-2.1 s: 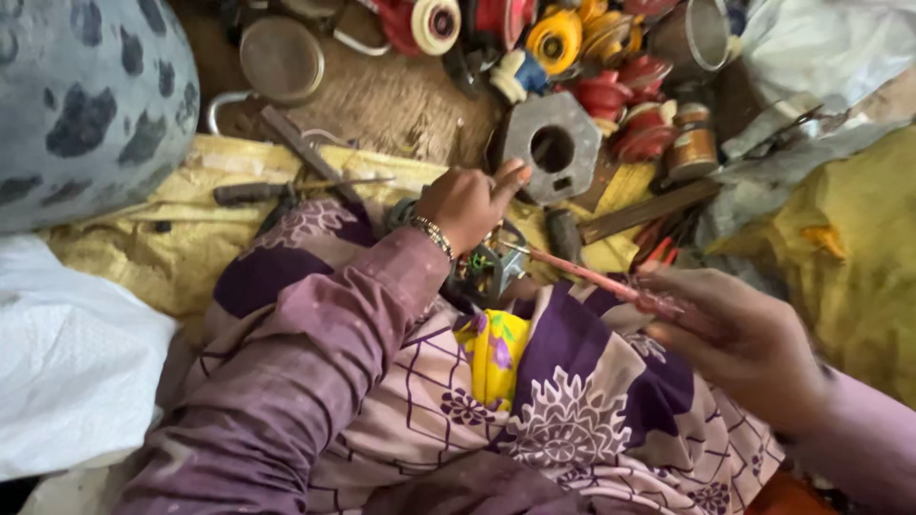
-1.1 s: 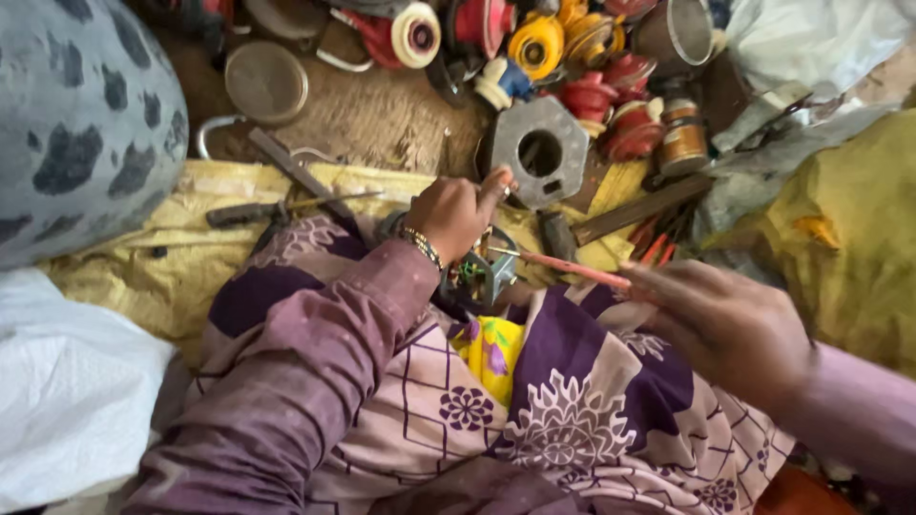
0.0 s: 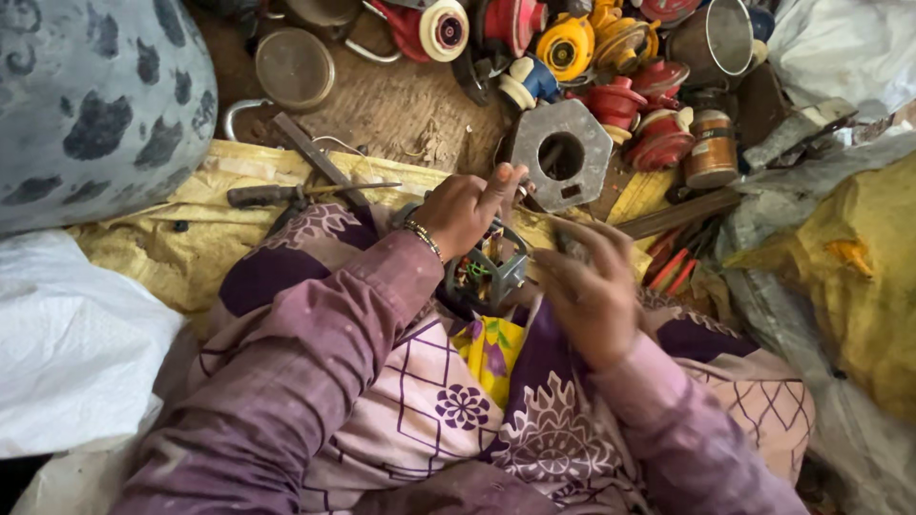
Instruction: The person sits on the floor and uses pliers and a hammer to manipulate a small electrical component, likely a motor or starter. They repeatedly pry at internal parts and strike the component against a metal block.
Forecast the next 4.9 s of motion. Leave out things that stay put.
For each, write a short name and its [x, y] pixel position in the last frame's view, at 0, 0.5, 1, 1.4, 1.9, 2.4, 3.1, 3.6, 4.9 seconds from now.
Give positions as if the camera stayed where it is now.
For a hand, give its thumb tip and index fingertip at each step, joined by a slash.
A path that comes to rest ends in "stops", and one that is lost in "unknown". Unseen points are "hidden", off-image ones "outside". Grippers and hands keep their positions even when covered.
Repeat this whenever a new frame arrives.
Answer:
red-handled screwdriver: [572, 226] [607, 241] stops
left hand: [511, 171]/[525, 184] [514, 163]/[505, 205] [515, 164]/[499, 213] [520, 169]/[503, 210] [521, 167]/[499, 213] [521, 170]/[496, 212] [524, 171]/[499, 211] [522, 171]/[507, 207] [514, 168]/[510, 200]
right hand: [538, 270]/[538, 255] [509, 258]/[488, 242] [513, 265]/[495, 243] [526, 249]/[524, 233] [496, 246]/[503, 238] [501, 254]/[494, 239] [503, 254]/[501, 248] [498, 252]/[498, 239] [503, 254]/[494, 241]

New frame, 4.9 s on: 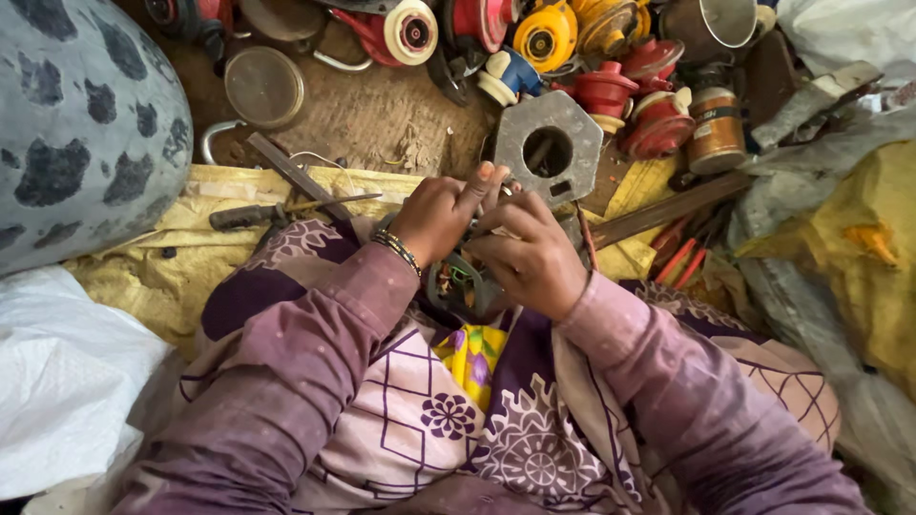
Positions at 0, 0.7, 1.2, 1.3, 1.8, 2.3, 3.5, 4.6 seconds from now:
small grey electric motor: [459, 280] [459, 282] [464, 274] [464, 273] [469, 268] [468, 261] [482, 224] [475, 234]
large rusty pliers with worn red handles: [668, 236] [668, 236] [668, 236] [668, 236] [668, 236] [668, 236] [668, 236] [710, 247]
left hand: [490, 169]/[495, 199] [494, 172]/[500, 192] [495, 173]/[488, 209] [494, 173]/[490, 210] [499, 170]/[479, 210] [485, 164]/[482, 198] [480, 169]/[469, 167] [471, 171]/[466, 181]
right hand: [484, 259]/[472, 247] [483, 296]/[491, 271] [522, 263]/[527, 233] [542, 260]/[547, 252] [508, 293]/[521, 286] [510, 272]/[520, 267] [658, 249]/[679, 255] [760, 211]/[734, 221]

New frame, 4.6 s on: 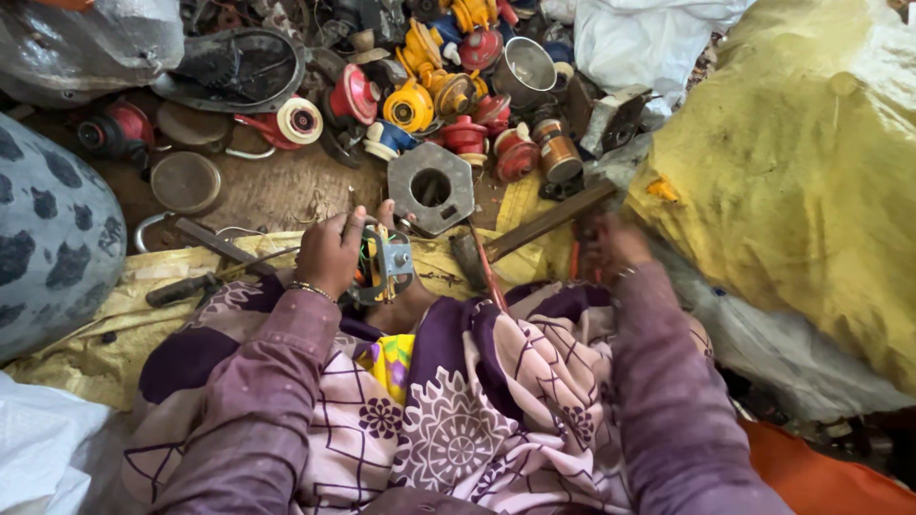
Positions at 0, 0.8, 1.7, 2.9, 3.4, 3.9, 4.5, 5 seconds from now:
small grey electric motor: [379, 263] [377, 271] [375, 280] stops
large rusty pliers with worn red handles: [584, 246] [569, 238] [467, 300] [462, 280] [470, 282] [441, 262] [461, 242] [464, 248]
left hand: [362, 211]/[363, 224] [376, 222]/[373, 229] [392, 224]/[373, 203] [393, 223]/[374, 206] [395, 222]/[372, 205] [391, 216]/[376, 207] stops
right hand: [607, 209]/[595, 223] [585, 279]/[590, 289] [504, 302]/[506, 341] [492, 264]/[480, 296] [500, 283]/[496, 300] [496, 276]/[455, 235] [466, 269]/[474, 254] [403, 280]/[407, 263]

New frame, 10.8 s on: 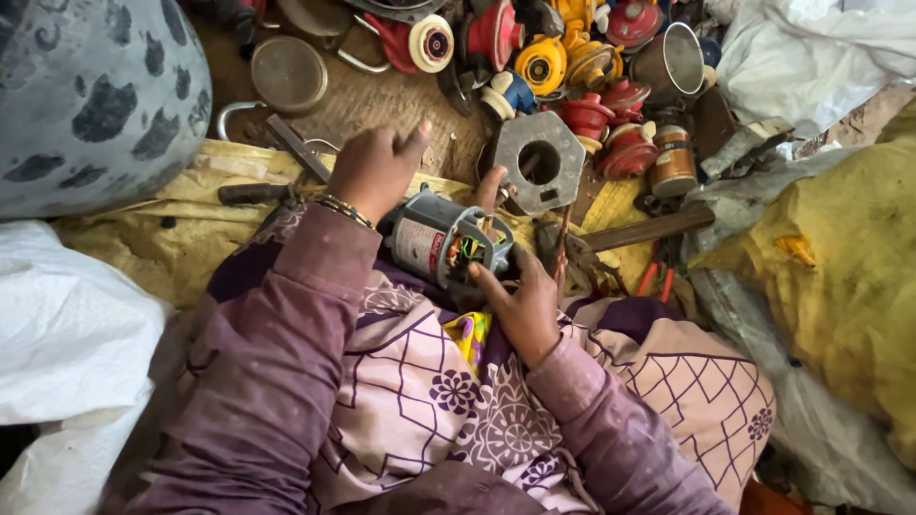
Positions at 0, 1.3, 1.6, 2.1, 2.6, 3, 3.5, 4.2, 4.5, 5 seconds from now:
small grey electric motor: [448, 243] [445, 223] [444, 224] [444, 223] [441, 243] [452, 236] [451, 233] [458, 227] [451, 199] [439, 196]
left hand: [432, 126]/[405, 153] [453, 177]/[411, 188] [459, 184]/[412, 184] [453, 178]/[417, 181] [449, 168]/[407, 181] [485, 198]/[448, 200] [444, 138]/[453, 189] [471, 159]/[468, 186] [452, 136]/[437, 140] [395, 119]/[369, 167]
right hand: [475, 269]/[507, 249] [481, 216]/[489, 240] [480, 215]/[488, 238] [481, 216]/[490, 236] [470, 257]/[502, 236] [486, 263]/[492, 198] [484, 273]/[494, 206] [468, 255]/[505, 204] [469, 184]/[498, 168] [480, 184]/[497, 180]

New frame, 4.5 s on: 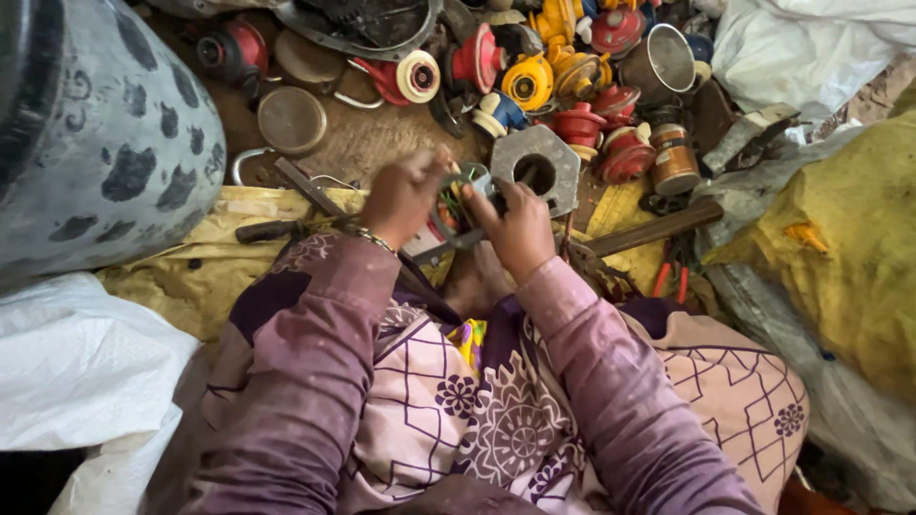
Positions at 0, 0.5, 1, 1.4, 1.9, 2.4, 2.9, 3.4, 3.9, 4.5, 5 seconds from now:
small grey electric motor: [451, 212] [443, 210] [493, 174] [524, 198] [544, 231] [543, 237] hidden hidden hidden [519, 225] [525, 226]
left hand: [442, 153]/[435, 158] [395, 142]/[378, 190] [473, 161]/[451, 118] [496, 216]/[487, 156] [538, 273]/[529, 187] [514, 257]/[497, 170] [514, 250]/[495, 168] [508, 242]/[493, 174] [499, 230]/[485, 165] [464, 213]/[474, 184] [469, 216]/[482, 186]
right hand: [467, 195]/[495, 178] [478, 195]/[496, 189] [503, 229]/[520, 205] [534, 215]/[524, 195] [542, 223]/[523, 208] [539, 222]/[520, 208] unknown

